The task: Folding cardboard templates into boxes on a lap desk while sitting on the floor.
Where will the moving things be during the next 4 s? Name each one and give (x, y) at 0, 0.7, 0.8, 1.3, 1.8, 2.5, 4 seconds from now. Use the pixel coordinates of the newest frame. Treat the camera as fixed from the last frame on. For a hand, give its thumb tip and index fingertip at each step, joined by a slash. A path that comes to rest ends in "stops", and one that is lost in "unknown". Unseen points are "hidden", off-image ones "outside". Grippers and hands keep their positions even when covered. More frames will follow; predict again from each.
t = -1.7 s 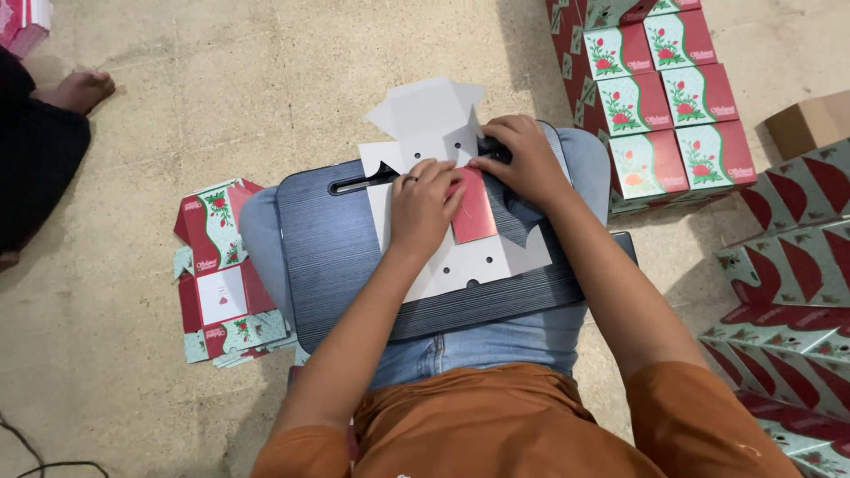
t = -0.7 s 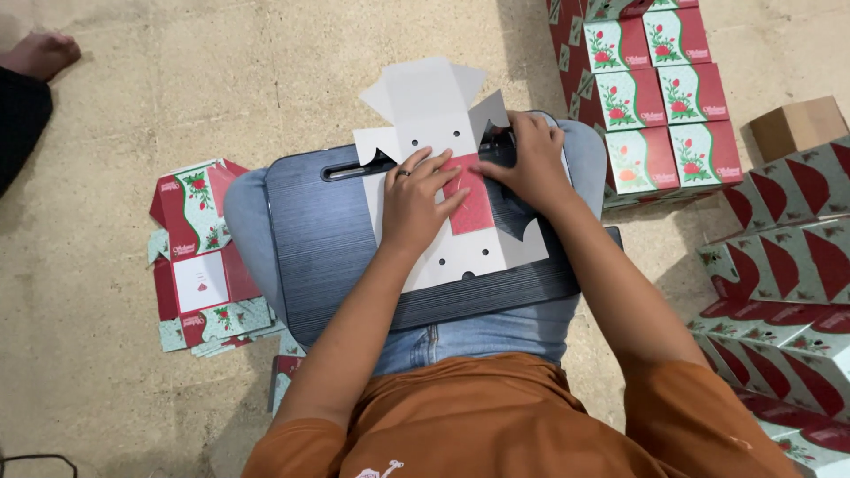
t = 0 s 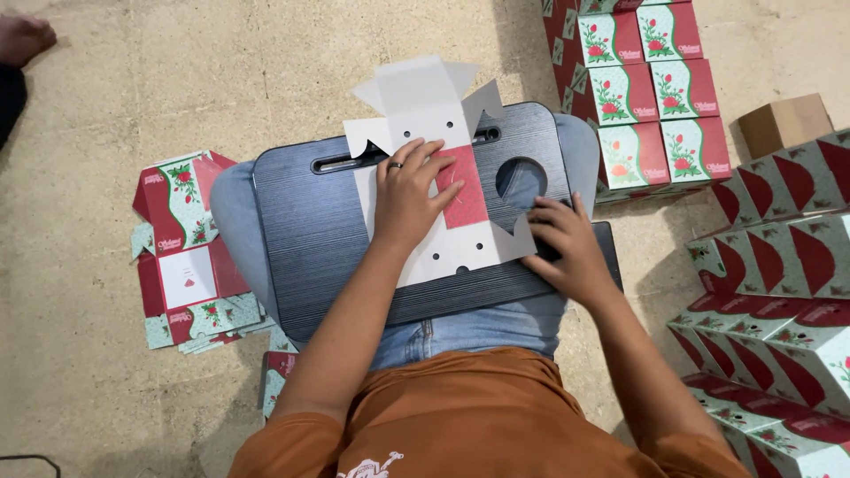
red and mint floral cardboard box template: (436, 179) (404, 169) (398, 166) (397, 167) (398, 169) (368, 209) (368, 226)
left hand: (461, 183)/(452, 162) (471, 219)/(450, 160) (469, 213)/(446, 156) (468, 213)/(446, 155) (466, 210)/(446, 155) (442, 203)/(398, 166) (468, 219)/(458, 164)
right hand: (520, 258)/(525, 233) (473, 194)/(483, 192) (472, 189)/(482, 185) (485, 206)/(495, 201) (490, 213)/(501, 207) (490, 245)/(481, 233) (490, 203)/(496, 145)

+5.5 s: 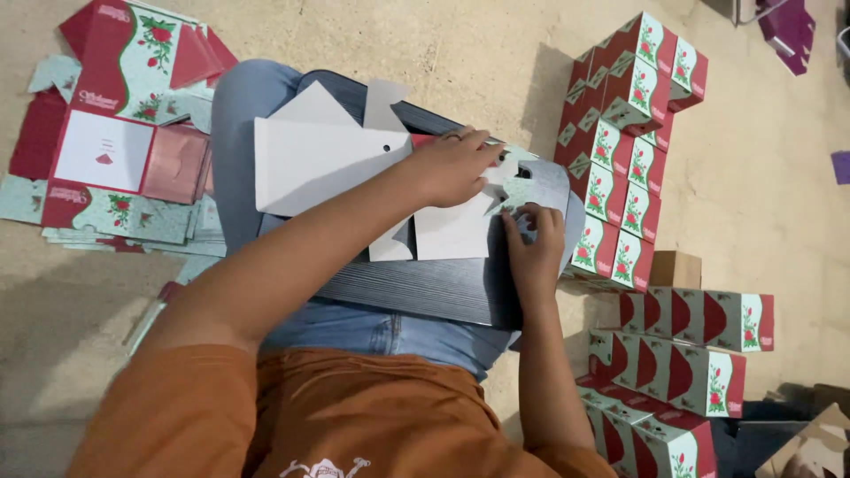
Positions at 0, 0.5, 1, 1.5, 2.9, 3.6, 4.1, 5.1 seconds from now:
red and mint floral cardboard box template: (392, 179) (382, 178) (388, 178) (393, 172) (443, 172) (440, 191) stops
left hand: (485, 182)/(500, 149) (421, 195)/(440, 163) (443, 233)/(447, 166) (431, 186)/(437, 174) (427, 163)/(416, 85) (415, 168)/(435, 139) (419, 168)/(424, 156) (408, 176)/(412, 160)
right hand: (504, 216)/(521, 210) (474, 249)/(481, 215) (471, 198)/(487, 187) (426, 205)/(501, 155) (505, 206)/(522, 183) (482, 170)/(494, 141) (435, 163)/(436, 151) (428, 164)/(423, 153)

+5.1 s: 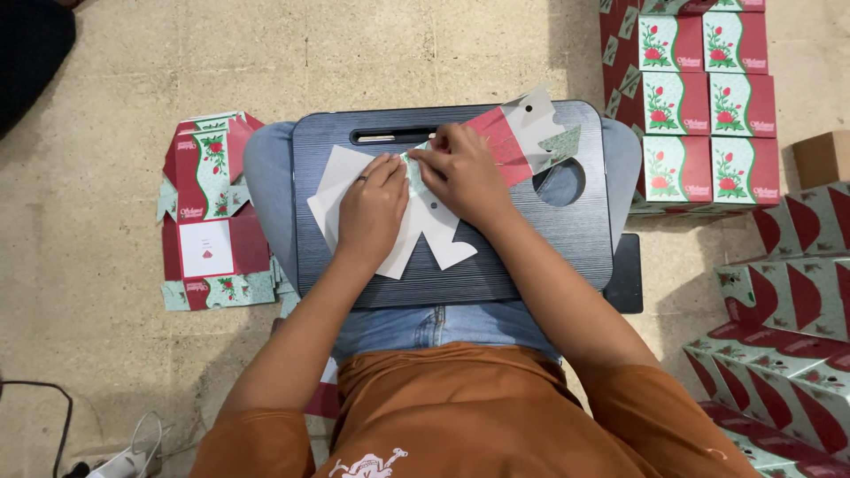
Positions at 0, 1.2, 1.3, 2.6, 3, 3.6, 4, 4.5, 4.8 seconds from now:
red and mint floral cardboard box template: (438, 179) (465, 171) (466, 171) (464, 173) (467, 168) (477, 167) (476, 175) (465, 160) (459, 144)
left hand: (406, 179)/(406, 163) (448, 179)/(443, 149) (465, 207)/(452, 155) (456, 190)/(465, 175) (456, 188)/(466, 176) (456, 192)/(468, 178) (455, 220)/(465, 198) (461, 256)/(460, 214) (445, 203)/(454, 167)
right hand: (420, 162)/(413, 153) (481, 197)/(491, 170) (481, 194)/(491, 169) (480, 200)/(494, 162) (453, 214)/(491, 150) (459, 219)/(493, 155) (483, 219)/(494, 180) (483, 188)/(475, 169) (478, 175)/(472, 155)

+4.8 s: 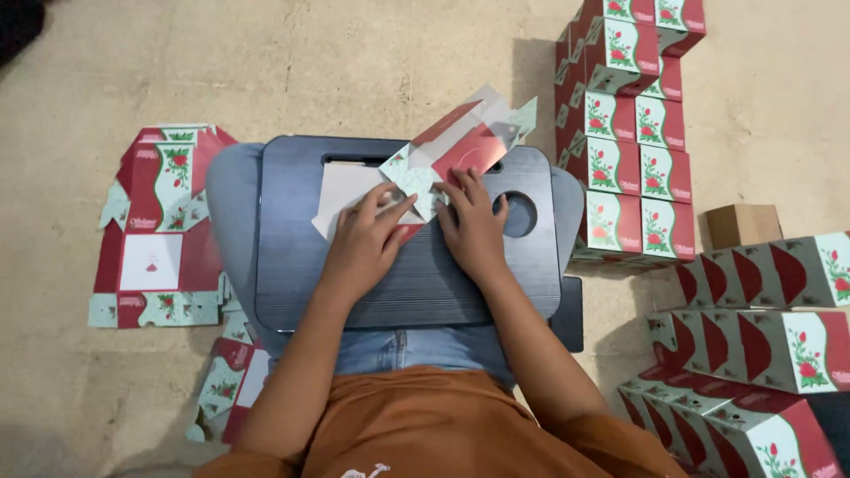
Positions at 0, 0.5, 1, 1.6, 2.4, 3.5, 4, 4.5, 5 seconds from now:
red and mint floral cardboard box template: (422, 175) (418, 175) (399, 179) (414, 173) (398, 168) (381, 194) (364, 220) (363, 223) (368, 216)
left hand: (405, 229)/(417, 196) (392, 217)/(403, 201) (337, 208)/(306, 169) (369, 231)/(361, 214) (387, 252)/(382, 211) (432, 252)/(413, 215) (425, 229)/(441, 181) (426, 226)/(439, 199) (422, 232)/(435, 206)
right hand: (437, 206)/(434, 188) (401, 237)/(435, 185) (387, 246)/(435, 171) (413, 223)/(452, 174) (432, 199)/(425, 186) (452, 261)/(460, 219) (439, 219)/(466, 164) (467, 190)/(499, 142) (463, 202)/(500, 153)

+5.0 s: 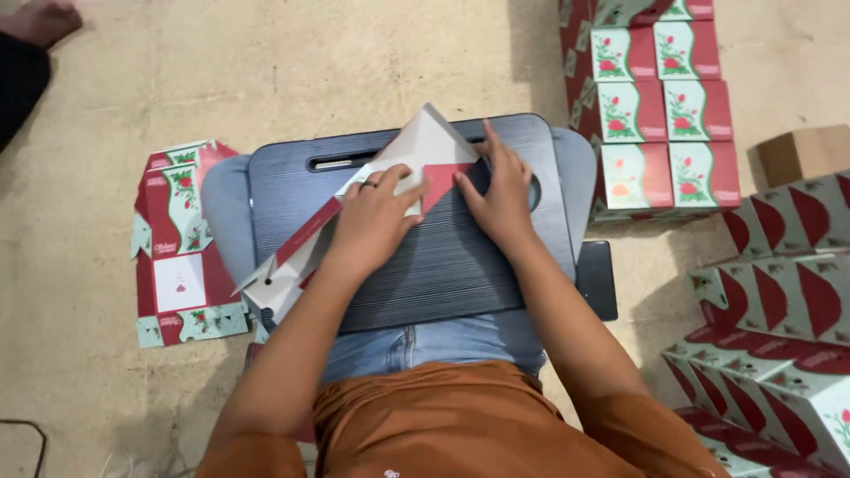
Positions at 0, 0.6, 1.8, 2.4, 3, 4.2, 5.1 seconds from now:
red and mint floral cardboard box template: (359, 212) (336, 225) (325, 213) (326, 211) (322, 212) (353, 205) (402, 179)
left hand: (416, 221)/(427, 191) (404, 245)/(415, 234) (440, 227)/(432, 173) (443, 225)/(432, 174) (438, 228)/(429, 173) (305, 240)/(309, 222) (358, 239)/(328, 214)
right hand: (458, 180)/(488, 122) (454, 180)/(447, 162) (441, 164)/(449, 153) (437, 156)/(452, 153) (439, 164)/(456, 163) (488, 191)/(490, 145) (446, 202)/(457, 150)

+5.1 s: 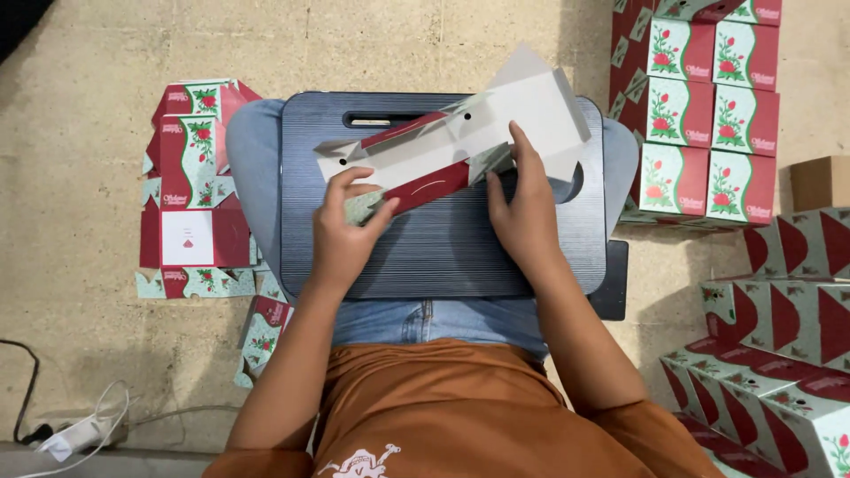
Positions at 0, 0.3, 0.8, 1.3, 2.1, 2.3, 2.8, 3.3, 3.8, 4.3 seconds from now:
red and mint floral cardboard box template: (452, 146) (460, 121) (459, 122) (471, 119) (483, 113) (481, 113) (484, 114) (478, 110) (470, 110) (461, 109)
left hand: (395, 203)/(369, 172) (405, 165)/(385, 133) (411, 164)/(382, 145) (389, 178)/(390, 146) (440, 175)/(451, 153) (439, 178)/(448, 150) (441, 178)/(448, 149) (423, 179)/(437, 143) (418, 171)/(427, 152) (428, 173)/(441, 143)
right hand: (491, 177)/(515, 122) (486, 139)/(507, 102) (474, 156)/(497, 128) (490, 155)/(506, 115) (478, 157)/(484, 134) (469, 161)/(470, 141) (477, 159)/(479, 144) (468, 167)/(456, 144) (464, 172)/(449, 147) (458, 179)/(440, 152)

